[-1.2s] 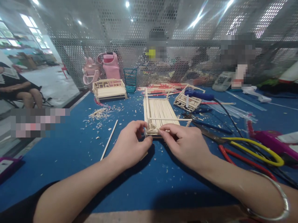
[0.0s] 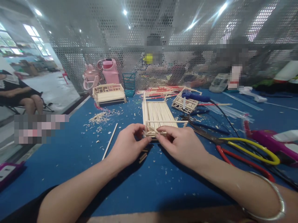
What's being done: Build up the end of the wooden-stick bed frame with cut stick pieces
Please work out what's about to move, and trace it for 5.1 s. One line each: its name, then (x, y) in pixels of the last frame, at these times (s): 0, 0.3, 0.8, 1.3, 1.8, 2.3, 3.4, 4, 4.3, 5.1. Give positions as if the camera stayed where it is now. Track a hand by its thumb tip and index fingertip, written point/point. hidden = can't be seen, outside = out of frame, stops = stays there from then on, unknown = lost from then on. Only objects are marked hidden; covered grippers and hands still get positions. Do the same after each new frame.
scissors with red and yellow handles: (221, 142) (221, 142) (221, 142) (221, 142) (221, 142) (221, 142) (217, 184) (210, 180) (212, 183) (243, 157)
short cut wooden stick piece: (156, 131) (159, 134) (185, 119) (194, 190) (182, 173) (173, 160) (197, 169) (196, 171) (201, 177) (188, 165)
left hand: (149, 137)/(148, 133) (151, 136)/(147, 127) (143, 127)/(136, 111) (200, 198)/(205, 190) (179, 161)/(179, 183) (172, 158)/(172, 176) (194, 172)/(205, 178) (188, 175)/(204, 180) (188, 182)/(209, 185) (189, 167)/(191, 169)
right hand: (160, 134)/(156, 135) (163, 136)/(162, 140) (193, 121)/(188, 122) (199, 188)/(198, 206) (229, 151)/(225, 142) (232, 153)/(218, 138) outside/(195, 170) (198, 195)/(203, 168) (199, 208)/(203, 185) (221, 166)/(239, 176)

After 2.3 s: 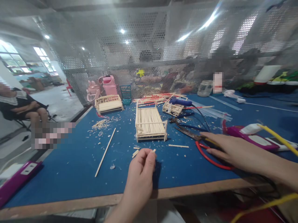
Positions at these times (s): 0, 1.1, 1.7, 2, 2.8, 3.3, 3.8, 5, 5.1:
scissors with red and yellow handles: (201, 139) (184, 165) (183, 165) (184, 167) (206, 147) (202, 142) (199, 138) stops
short cut wooden stick piece: (155, 151) (167, 154) (167, 156) (170, 159) (164, 153) (160, 165) (155, 140) (144, 133) (144, 133)
left hand: (153, 149)/(155, 163) (165, 155)/(171, 159) (162, 159)/(172, 161) (162, 164)/(173, 163) (164, 154)/(167, 157) (165, 168)/(162, 172) (161, 143)/(161, 148) (143, 136)/(138, 119) (143, 136)/(137, 119)
right hand: (208, 147)/(199, 136) (177, 190)/(172, 159) (173, 175)/(179, 158) (172, 184)/(179, 170) (190, 153)/(205, 161) unknown

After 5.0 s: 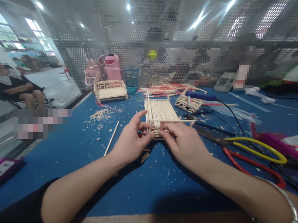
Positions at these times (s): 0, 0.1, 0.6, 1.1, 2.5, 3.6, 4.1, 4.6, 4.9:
short cut wooden stick piece: (156, 131) (156, 131) (156, 131) (158, 134) (161, 129) hidden hidden (157, 145) (157, 145)
left hand: (154, 134)/(148, 112) (154, 134)/(147, 112) (155, 134)/(147, 111) (155, 135)/(148, 111) (159, 128)/(147, 106) (160, 128)/(148, 107) (158, 129)/(149, 105) (153, 119)/(149, 107) (154, 126)/(148, 108)
right hand: (161, 130)/(159, 135) (162, 130)/(159, 135) (161, 131)/(158, 135) (162, 135)/(159, 131) (167, 133)/(164, 139) (167, 136)/(152, 127) (168, 139)/(153, 126) (169, 140)/(156, 128) (166, 141)/(153, 128)

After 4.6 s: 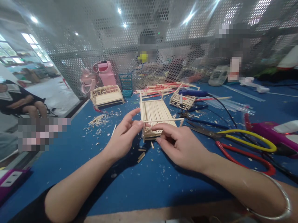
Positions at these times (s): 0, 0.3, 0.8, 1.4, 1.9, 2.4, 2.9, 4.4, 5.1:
left hand: (145, 122)/(141, 110) (146, 128)/(141, 111) (145, 128)/(141, 110) (150, 125)/(142, 110) (149, 125)/(142, 110) (148, 126)/(142, 111) (142, 131)/(138, 107) (131, 123)/(135, 120) (149, 128)/(136, 106)
right hand: (161, 140)/(148, 130) (158, 140)/(147, 130) (156, 142)/(146, 130) (161, 131)/(162, 139) (158, 131)/(155, 132) (151, 128)/(148, 131) (150, 128)/(148, 132) (150, 128)/(148, 131) (150, 128)/(146, 130)

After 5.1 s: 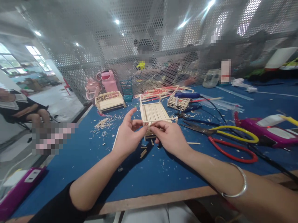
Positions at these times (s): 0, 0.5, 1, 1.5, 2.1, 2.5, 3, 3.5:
left hand: (149, 127)/(138, 109) (149, 125)/(138, 109) (147, 128)/(138, 109) (134, 125)/(133, 114) (134, 129)/(134, 132) (173, 198)/(181, 195) (164, 174)/(161, 178) (173, 173)/(175, 163)
right hand: (150, 127)/(147, 129) (153, 127)/(147, 130) (158, 128)/(154, 125) (164, 134)/(166, 132) (201, 183)/(217, 204) (204, 206)/(213, 222) (201, 169)/(203, 180) (183, 175)/(185, 192)

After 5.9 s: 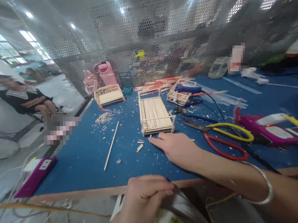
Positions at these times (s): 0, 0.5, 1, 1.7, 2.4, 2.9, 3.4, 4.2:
short cut wooden stick piece: (150, 136) (150, 136) (150, 136) (150, 136) (156, 134) (156, 142) (155, 152) (179, 163)
left hand: (171, 188)/(180, 194) (145, 166)/(151, 164) (139, 151)/(141, 151) (139, 152)/(141, 152) (152, 149)/(151, 146) (151, 149)/(152, 147) (154, 153)/(155, 159) (122, 142)/(118, 132)
right hand: (162, 146)/(150, 142) (158, 145)/(157, 144) (148, 139)/(150, 141) (175, 145)/(165, 143) (163, 142)/(159, 143) (155, 137)/(156, 142) (159, 154)/(159, 163) (183, 165)/(186, 174)

